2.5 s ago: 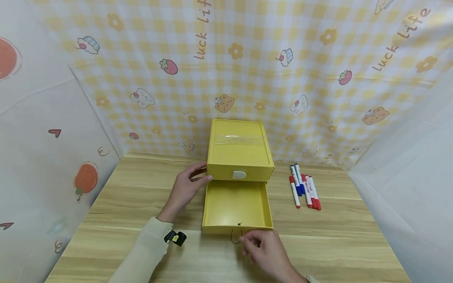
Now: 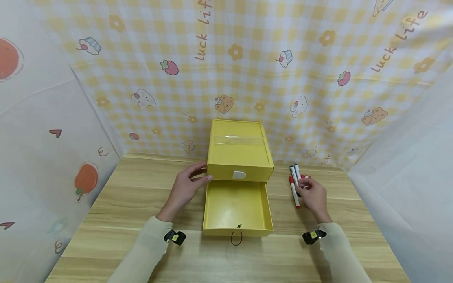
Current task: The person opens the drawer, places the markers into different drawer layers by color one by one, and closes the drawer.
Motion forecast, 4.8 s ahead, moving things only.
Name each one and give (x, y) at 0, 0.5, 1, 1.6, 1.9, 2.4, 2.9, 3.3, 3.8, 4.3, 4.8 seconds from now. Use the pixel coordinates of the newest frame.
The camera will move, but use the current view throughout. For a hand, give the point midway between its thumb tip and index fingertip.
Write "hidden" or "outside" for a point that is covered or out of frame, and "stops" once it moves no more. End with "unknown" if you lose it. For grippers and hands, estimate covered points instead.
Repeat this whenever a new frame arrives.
right hand: (297, 186) (295, 192) (292, 197) (290, 200) (291, 198) (291, 196) (292, 195) (293, 193) (293, 191) (295, 191) (298, 197)

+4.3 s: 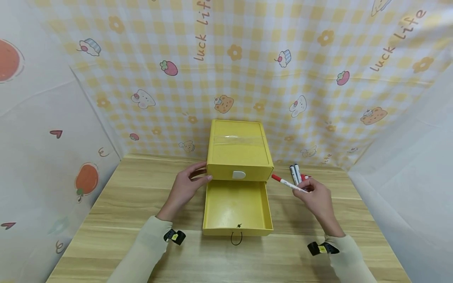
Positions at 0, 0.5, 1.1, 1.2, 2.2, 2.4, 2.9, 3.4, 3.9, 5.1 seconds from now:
red-capped white marker: (290, 185) (291, 190) (286, 194) (286, 194) (267, 192) (260, 190) (248, 186) (237, 189) (231, 194) (222, 214)
right hand: (295, 191) (297, 197) (292, 199) (292, 199) (272, 197) (264, 195) (252, 190) (239, 192) (231, 197) (231, 214)

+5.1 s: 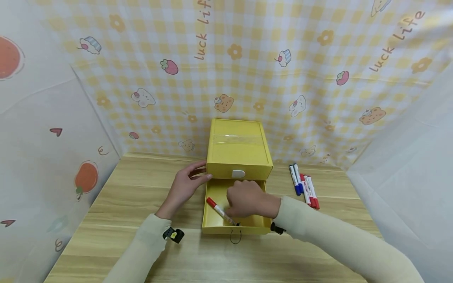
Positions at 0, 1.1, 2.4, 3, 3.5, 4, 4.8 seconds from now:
right hand: (230, 213) (273, 192) (316, 194) (317, 196) (317, 198) (319, 198) (310, 194)

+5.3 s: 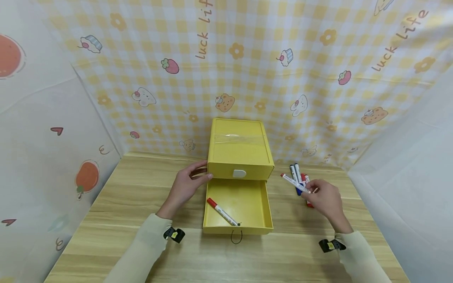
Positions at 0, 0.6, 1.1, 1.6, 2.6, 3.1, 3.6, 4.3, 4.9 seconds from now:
red-capped white marker: (299, 186) (292, 191) (282, 193) (270, 194) (242, 194) (235, 199) (229, 200) (226, 203) (227, 209)
right hand: (304, 194) (300, 198) (291, 200) (280, 201) (250, 200) (243, 204) (238, 207) (232, 210) (238, 205)

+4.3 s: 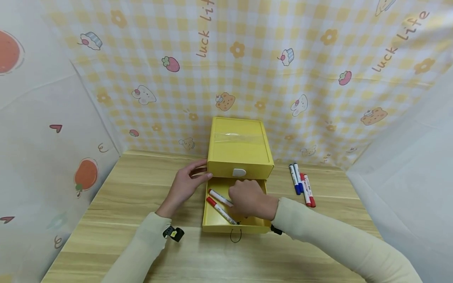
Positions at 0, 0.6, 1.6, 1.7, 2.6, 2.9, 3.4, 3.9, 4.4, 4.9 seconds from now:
right hand: (232, 209) (238, 204) (281, 191) (285, 189) (312, 194) (310, 196) (310, 198) (310, 197) (310, 195) (307, 193)

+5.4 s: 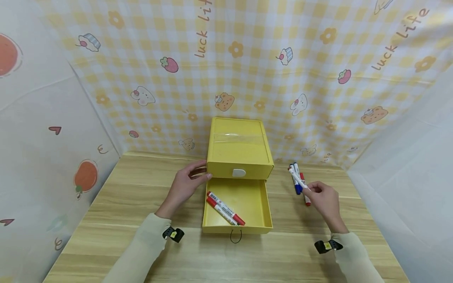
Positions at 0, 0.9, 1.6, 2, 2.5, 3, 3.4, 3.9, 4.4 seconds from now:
red-capped white marker: (302, 183) (294, 189) (281, 192) (269, 190) (254, 189) (242, 187) (237, 191) (233, 195) (229, 195)
right hand: (304, 191) (301, 196) (288, 199) (277, 197) (260, 194) (248, 194) (243, 198) (242, 200) (236, 201)

